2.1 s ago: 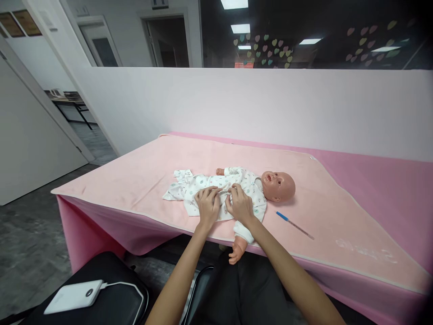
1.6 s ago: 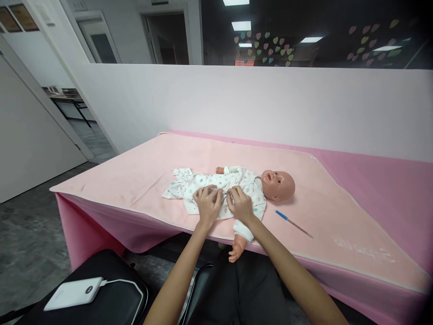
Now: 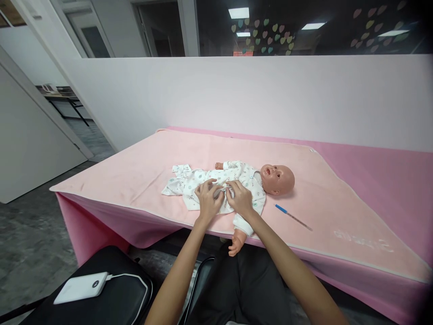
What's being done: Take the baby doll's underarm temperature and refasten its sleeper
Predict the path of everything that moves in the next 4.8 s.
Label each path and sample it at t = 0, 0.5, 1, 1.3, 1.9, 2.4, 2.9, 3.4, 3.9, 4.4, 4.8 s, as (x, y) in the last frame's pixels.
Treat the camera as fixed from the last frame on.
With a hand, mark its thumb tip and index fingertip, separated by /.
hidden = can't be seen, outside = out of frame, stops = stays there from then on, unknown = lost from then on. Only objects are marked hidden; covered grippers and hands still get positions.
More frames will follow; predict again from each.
glass thermometer with blue tip: (293, 217) (293, 217) (293, 217) (293, 217) (293, 217) (294, 217) (288, 209) (285, 170) (273, 180) (297, 163) (285, 181)
left hand: (221, 192)/(224, 189) (222, 193)/(224, 193) (206, 192)/(210, 190) (227, 191)/(229, 189) (226, 190)/(226, 187) (214, 191)/(217, 184) stops
right hand: (228, 189)/(226, 184) (229, 187)/(226, 186) (233, 185)/(233, 184) (232, 185)/(232, 184) (234, 183)/(238, 179) (304, 226)/(304, 224) (294, 199)/(299, 210) (294, 161)/(317, 180) (290, 160)/(310, 180) (290, 163)/(308, 183) (289, 171)/(304, 188)

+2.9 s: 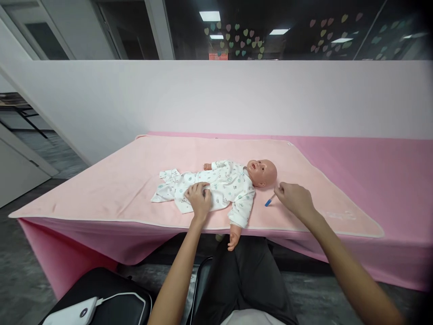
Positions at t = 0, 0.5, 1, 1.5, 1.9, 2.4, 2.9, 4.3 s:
glass thermometer with blue tip: (273, 197) (266, 163) (257, 172) (274, 155) (267, 172) (272, 192) stops
left hand: (205, 190)/(209, 186) (206, 190)/(210, 187) (206, 190)/(210, 186) (205, 190)/(210, 186) (205, 190)/(210, 186) (240, 181)/(245, 178) (242, 180)/(243, 179) (233, 176)/(233, 180)
right hand: (278, 187)/(283, 197) (273, 154)/(292, 167) (269, 153)/(287, 168) (270, 156)/(286, 171) (270, 163)/(283, 176) (282, 186)/(283, 199) (254, 183)/(248, 177) (239, 176)/(235, 173)

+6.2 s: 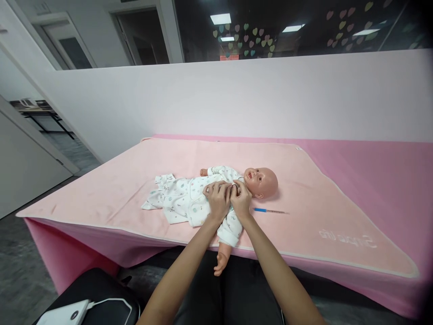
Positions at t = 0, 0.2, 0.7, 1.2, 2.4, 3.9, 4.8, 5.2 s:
left hand: (230, 187)/(231, 186) (230, 187)/(231, 186) (229, 186)/(230, 185) (231, 188)/(232, 187) (219, 191)/(221, 188) (206, 198)/(208, 195) stops
right hand: (236, 186)/(232, 182) (236, 186)/(231, 181) (236, 185)/(232, 182) (237, 184)/(233, 181) (229, 191)/(221, 183) (226, 190)/(222, 190) stops

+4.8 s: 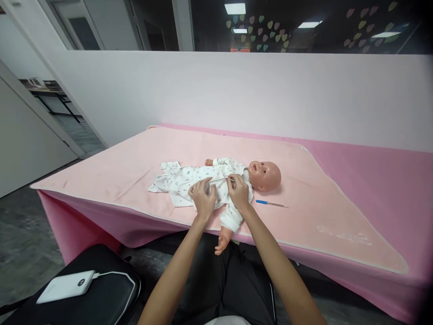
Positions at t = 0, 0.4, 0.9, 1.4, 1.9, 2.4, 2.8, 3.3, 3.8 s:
glass thermometer with blue tip: (272, 204) (272, 204) (272, 204) (272, 204) (273, 205) (253, 172) (249, 170) hidden hidden
left hand: (214, 184)/(213, 179) (212, 183)/(214, 181) (207, 185)/(212, 181) (199, 195)/(205, 185) (239, 182)/(240, 177) (235, 180)/(235, 177) (234, 161)/(230, 163) (235, 160)/(232, 159) (219, 164)/(227, 158)
right hand: (230, 179)/(227, 179) (230, 179)/(227, 178) (230, 179)/(227, 179) (246, 187)/(244, 178) (283, 209)/(278, 207) (264, 177)/(259, 175) (253, 167)/(253, 168) (229, 155)/(233, 150) (238, 158)/(238, 161)

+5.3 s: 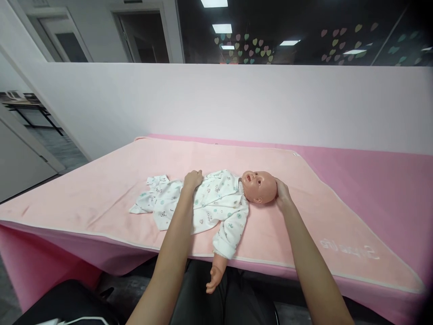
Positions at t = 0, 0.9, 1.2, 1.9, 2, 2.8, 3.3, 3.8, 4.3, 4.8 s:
left hand: (202, 172)/(202, 178) (197, 176)/(197, 169) (196, 175)/(195, 167) (200, 178)/(199, 175) (200, 178)/(200, 177) (198, 181)/(200, 175) (197, 181)/(200, 172) (201, 179)/(196, 170) (204, 175)/(198, 170) (203, 172)/(199, 173)

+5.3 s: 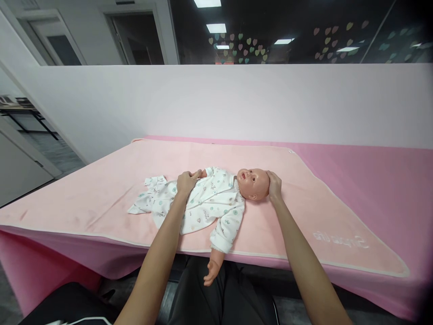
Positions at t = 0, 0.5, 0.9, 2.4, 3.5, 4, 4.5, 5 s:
white patterned baby sleeper: (199, 200) (199, 200) (199, 200) (198, 202) (197, 197) (191, 197) stops
left hand: (200, 171)/(195, 179) (194, 171)/(195, 177) (197, 179)/(195, 176) (212, 165)/(214, 172) (224, 172)/(224, 176) (223, 178)/(227, 176) (224, 182)/(231, 179) (228, 187)/(231, 178)
right hand: (268, 172)/(264, 175) (268, 172)/(264, 175) (268, 172)/(265, 176) (226, 174)/(224, 177) (278, 211)/(275, 207) (249, 206)/(245, 197) (231, 187)/(229, 182) (230, 185)/(228, 181)

